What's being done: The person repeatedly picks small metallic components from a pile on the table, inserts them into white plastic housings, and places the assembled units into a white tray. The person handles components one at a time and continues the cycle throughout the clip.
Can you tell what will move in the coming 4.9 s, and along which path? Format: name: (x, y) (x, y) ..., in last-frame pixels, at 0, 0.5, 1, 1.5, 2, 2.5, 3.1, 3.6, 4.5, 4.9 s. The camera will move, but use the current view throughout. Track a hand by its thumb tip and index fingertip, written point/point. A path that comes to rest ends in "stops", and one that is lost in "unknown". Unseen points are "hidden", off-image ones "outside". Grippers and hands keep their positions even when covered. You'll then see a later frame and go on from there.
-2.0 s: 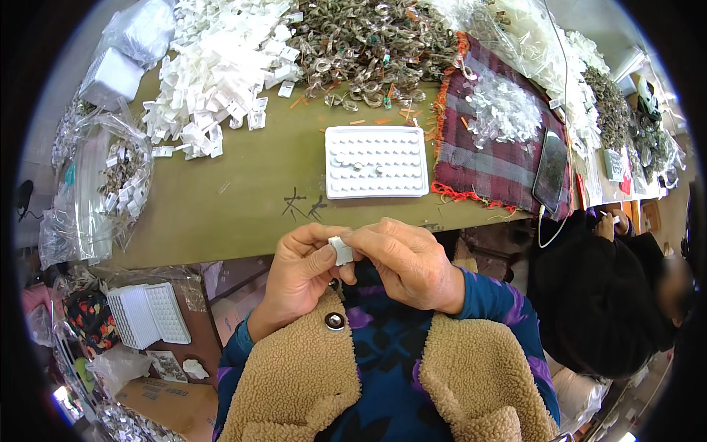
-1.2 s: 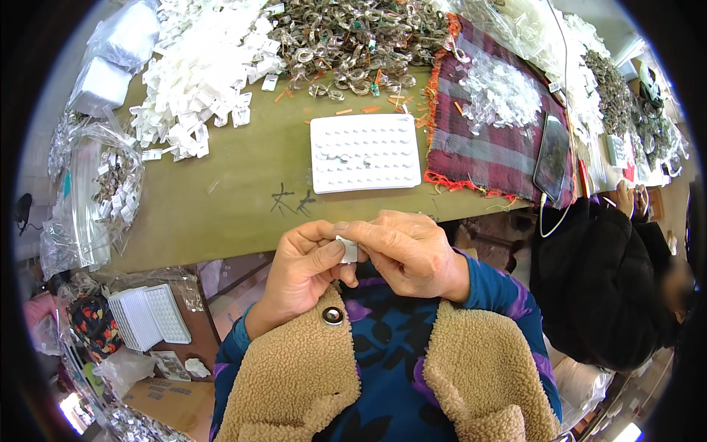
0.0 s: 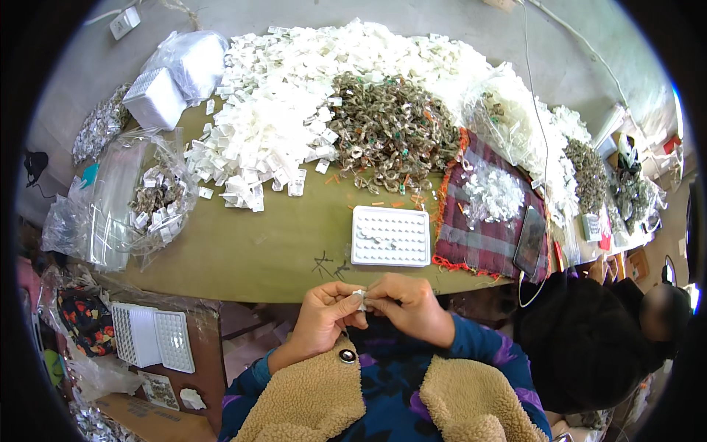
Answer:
white hinged plastic housing: (360, 298) (292, 285) (308, 277) (301, 265) hidden hidden hidden hidden (324, 287) (323, 290)
white hinged plastic housing: (297, 183) (294, 186) (320, 242) (315, 249) (316, 251) (289, 246) (285, 243) (331, 278) (341, 274) (341, 274)
coiled wire with small circuit board: hidden hidden hidden hidden (340, 179) (318, 165) (380, 175) (345, 283) (354, 281) (347, 288)
left hand: (355, 293)/(364, 288) (286, 255)/(298, 274) (308, 252)/(320, 262) (307, 257)/(326, 255) (307, 259)/(324, 257) (280, 246)/(295, 236) (274, 243)/(288, 234) (339, 289)/(329, 271) (339, 285)/(344, 273) (337, 285)/(340, 272)
right hand: (367, 302)/(369, 297) (314, 190)/(310, 189) (347, 266)/(342, 256) (377, 188)/(365, 180) (355, 198)/(358, 195) (316, 170)/(316, 163) (382, 183)/(387, 181) (351, 286)/(351, 291) (362, 281)/(362, 282) (355, 303)/(353, 285)

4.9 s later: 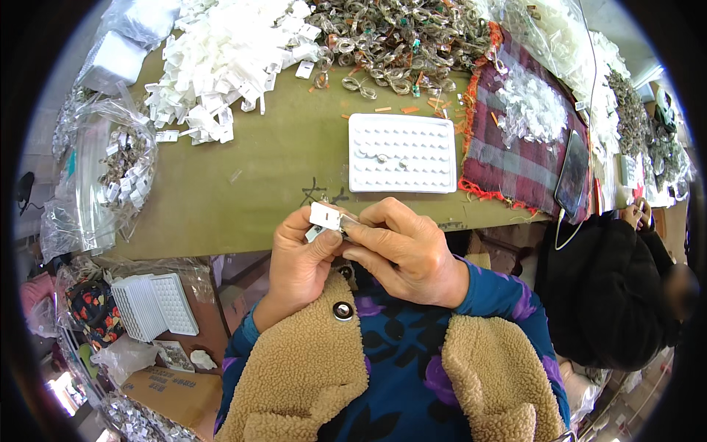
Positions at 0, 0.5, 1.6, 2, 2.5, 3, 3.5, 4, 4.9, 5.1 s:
white hinged plastic housing: (314, 233) (303, 247) (318, 235) (267, 207) (282, 206) (281, 203) (297, 213) (299, 220) (289, 208) hidden
white hinged plastic housing: (329, 218) (321, 231) (345, 213) (282, 176) (300, 181) (298, 180) (320, 187) (325, 194) (312, 193) (306, 187)
coiled wire with small circuit board: (344, 230) (372, 241) (364, 232) (329, 201) (338, 207) (338, 206) (336, 213) (335, 220) (342, 224) (341, 218)
silver button battery: (363, 154) (363, 154) (363, 154) (370, 147) (423, 156) (386, 176) (341, 202) hidden hidden hidden
silver button battery: (402, 164) (402, 164) (402, 164) (402, 164) (402, 164) (402, 164) (340, 202) (321, 210) hidden hidden
left hand: (331, 226)/(336, 207) (341, 240)/(328, 227) (339, 227)/(349, 211) (274, 193)/(289, 168) (293, 193)/(309, 175) (291, 193)/(307, 175) (307, 203)/(324, 182) (309, 210)/(323, 195) (307, 195)/(322, 191) (303, 190)/(319, 187)
right hand: (355, 251)/(349, 229) (370, 245)/(368, 234) (376, 224)/(369, 216) (382, 159)/(377, 144) (426, 163)/(427, 157) (410, 177)/(408, 164) (362, 207)/(352, 193) (355, 209)/(328, 184) (395, 169)/(389, 144) (392, 169)/(380, 148)

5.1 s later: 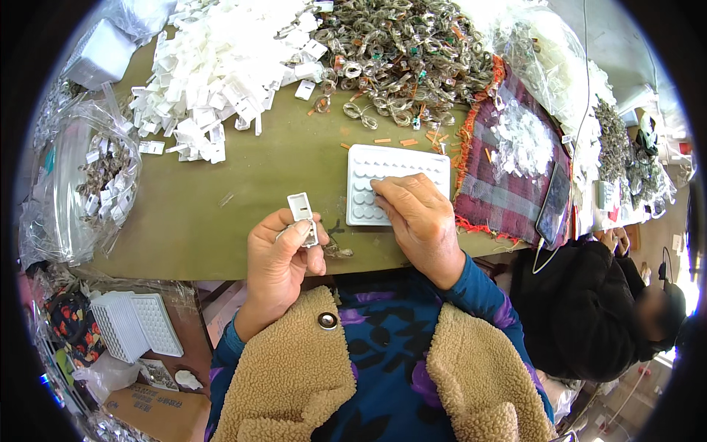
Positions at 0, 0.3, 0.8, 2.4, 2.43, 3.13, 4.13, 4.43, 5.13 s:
white hinged plastic housing: hidden hidden hidden (275, 239) (272, 238) hidden hidden hidden (365, 263)
white hinged plastic housing: (303, 218) (302, 214) (301, 214) (295, 211) (292, 210) (334, 264) (402, 268) (397, 263) (392, 262)
coiled wire with small circuit board: (338, 251) (340, 247) (340, 246) hidden hidden hidden (421, 283) (416, 277) hidden
small clear plastic tab: hidden hidden hidden hidden hidden hidden (490, 176) (491, 178) (416, 251)
left hand: (300, 221)/(315, 218) (294, 219)/(312, 213) (294, 220)/(312, 212) (292, 224)/(297, 210) (292, 224)/(298, 210) (312, 254)/(343, 249) (395, 248)/(399, 257) (385, 243)/(394, 252) (377, 258)/(391, 242)
right hand: (388, 202)/(380, 183) (390, 197)/(382, 168) (394, 190)/(391, 176) (301, 268)/(295, 226) (301, 267)/(295, 225) (346, 288)/(339, 262) (494, 197)/(493, 185) (493, 192)/(496, 187) (426, 255)/(431, 246)

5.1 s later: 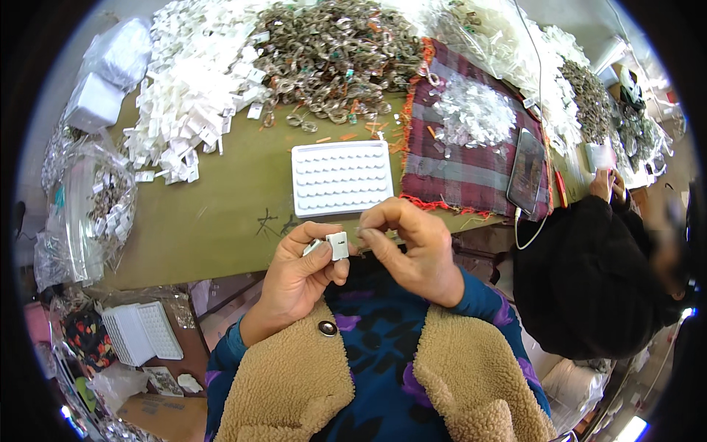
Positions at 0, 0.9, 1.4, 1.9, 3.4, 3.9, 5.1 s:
white hinged plastic housing: hidden hidden hidden hidden (283, 215) (282, 213) (364, 258)
coiled wire with small circuit board: hidden hidden hidden hidden hidden (389, 111) (362, 222)
small clear plastic tab: (358, 231) (334, 242) hidden hidden hidden hidden hidden
left hand: (321, 242)/(336, 227) (320, 250)/(329, 238) (313, 232)/(318, 231) (135, 178)/(119, 174) (283, 221)/(296, 210) (280, 220)/(295, 210) (367, 267)/(363, 247)
right hand: (369, 234)/(370, 224) (349, 248)/(347, 240) (348, 244)/(342, 238) (354, 246)/(351, 239) (351, 202)/(335, 180) (399, 119)/(390, 108) (368, 224)/(365, 213)

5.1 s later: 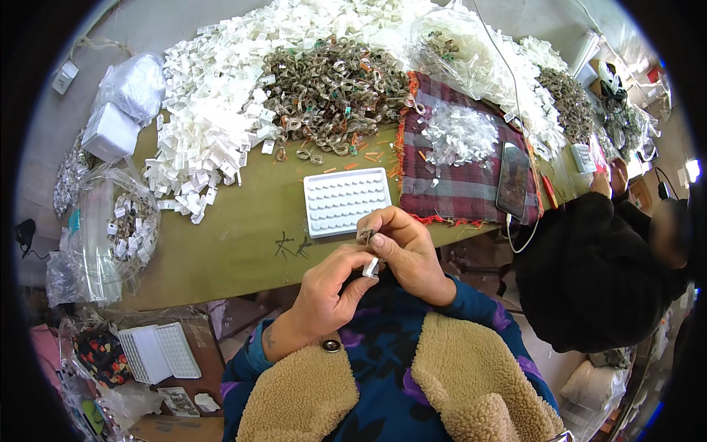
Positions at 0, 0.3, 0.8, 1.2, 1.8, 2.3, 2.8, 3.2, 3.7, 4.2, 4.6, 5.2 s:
white hinged plastic housing: (371, 266) (363, 253) (376, 252) (345, 240) (338, 242) (331, 263) (338, 261) (339, 263) (340, 250) (323, 250) (321, 243) (334, 356)
coiled wire with small circuit board: (367, 235) (380, 232) (386, 229) (363, 248) (350, 246) (356, 264) (360, 262) (362, 263) (348, 266) (343, 286) (337, 303) (329, 333)
white dimpled plastic tray: (348, 202) (348, 202) (348, 202) (348, 202) (348, 202) (348, 202) (348, 202) (348, 202) (348, 202) (348, 202) (345, 194) (191, 256)
left hand: (374, 274)/(370, 257) (372, 262)/(365, 242) (384, 256)/(375, 234) (353, 255)/(355, 233) (348, 255)/(349, 236) (350, 273)/(336, 254) (354, 268)/(342, 253) (355, 270)/(343, 257) (335, 256)/(347, 249) (321, 254)/(305, 222) (320, 258)/(298, 214) (325, 372)/(334, 354)
right hand: (372, 236)/(369, 228) (388, 215)/(385, 209) (388, 217)/(387, 212) (373, 252)/(373, 248) (358, 264)/(354, 245) (375, 270)/(367, 249) (368, 262)/(370, 259) (369, 265)/(374, 258) (357, 260)/(362, 250) (392, 210)/(396, 194) (386, 206)/(393, 170) (224, 265)/(214, 245)

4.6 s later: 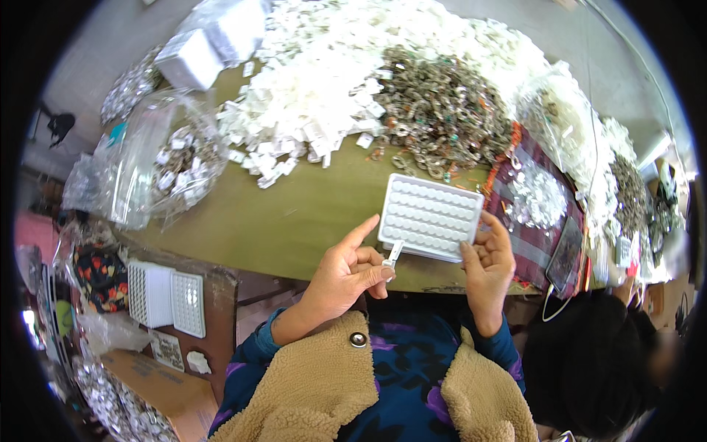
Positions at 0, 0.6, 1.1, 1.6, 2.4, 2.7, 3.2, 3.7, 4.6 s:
white hinged plastic housing: (393, 256) (382, 373) (414, 274) (420, 269) (420, 269) (416, 273) (409, 267) (416, 263) (389, 261)
coiled wire with small circuit board: (399, 322) (385, 349) (420, 286) (425, 286) (416, 294) (413, 298) (413, 292) (419, 302) (367, 329)
white dimpled plastic tray: (431, 218) (245, 217) (233, 211) stops
silver button battery: hidden hidden (458, 243) (459, 240) (422, 277) (414, 284) (409, 279) hidden hidden
silver button battery: hidden hidden hidden hidden (454, 240) (454, 240) (454, 240) (460, 238) (396, 275)
left hand: (390, 272)/(377, 219) (366, 385)/(383, 370) (406, 281)/(411, 276) (412, 272)/(417, 268) (409, 275)/(417, 272) (403, 274)/(413, 274) (408, 275)/(413, 271) (415, 271)/(422, 264) (386, 274)/(394, 269)
right hand: (461, 242)/(478, 212) (280, 240)/(275, 216) (462, 257)/(465, 248) (462, 251)/(466, 239) (428, 289)/(427, 277) (430, 286)/(432, 267) (458, 258)/(466, 236) (461, 250)/(466, 233) (410, 292)/(408, 270)

